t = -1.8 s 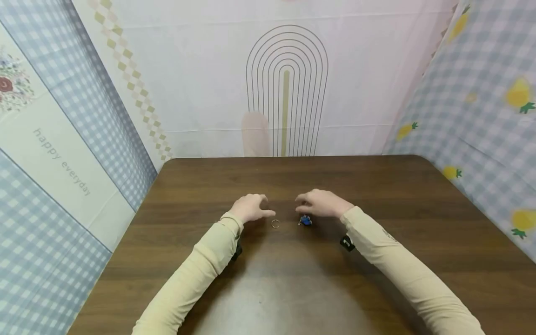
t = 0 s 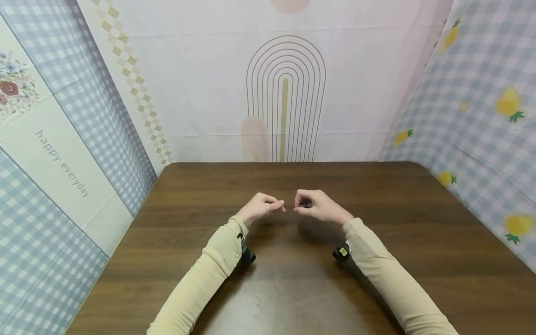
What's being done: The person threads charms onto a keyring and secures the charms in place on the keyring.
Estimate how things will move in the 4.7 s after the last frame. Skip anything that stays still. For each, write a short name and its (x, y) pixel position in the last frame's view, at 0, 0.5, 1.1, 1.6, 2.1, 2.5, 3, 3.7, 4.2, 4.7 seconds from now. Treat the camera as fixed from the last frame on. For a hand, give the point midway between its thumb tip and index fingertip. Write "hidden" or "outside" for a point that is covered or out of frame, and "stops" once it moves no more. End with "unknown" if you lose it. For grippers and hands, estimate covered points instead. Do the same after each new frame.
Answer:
metal keyring: (281, 207) (282, 190) (284, 177) (286, 176) (284, 176) (284, 178) (286, 181) stops
small blue charm: (306, 204) hidden hidden (290, 188) (289, 189) (291, 191) (293, 192) (293, 194) stops
left hand: (286, 208) (285, 190) (285, 180) stops
right hand: (297, 209) (290, 192) (293, 179) (292, 181) (290, 181) (291, 182) (293, 182) (291, 182) stops

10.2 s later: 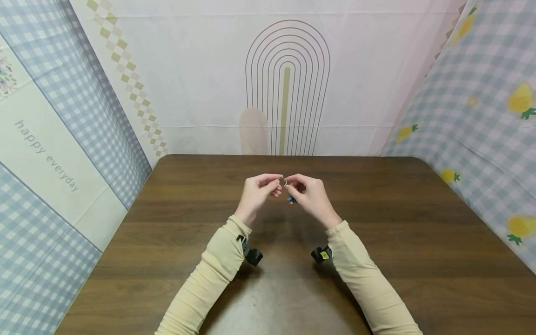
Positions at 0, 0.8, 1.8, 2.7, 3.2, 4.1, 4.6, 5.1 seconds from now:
right hand: (287, 184) (287, 184) (288, 184) (287, 186) (287, 188) (284, 197) (287, 192) (285, 191)

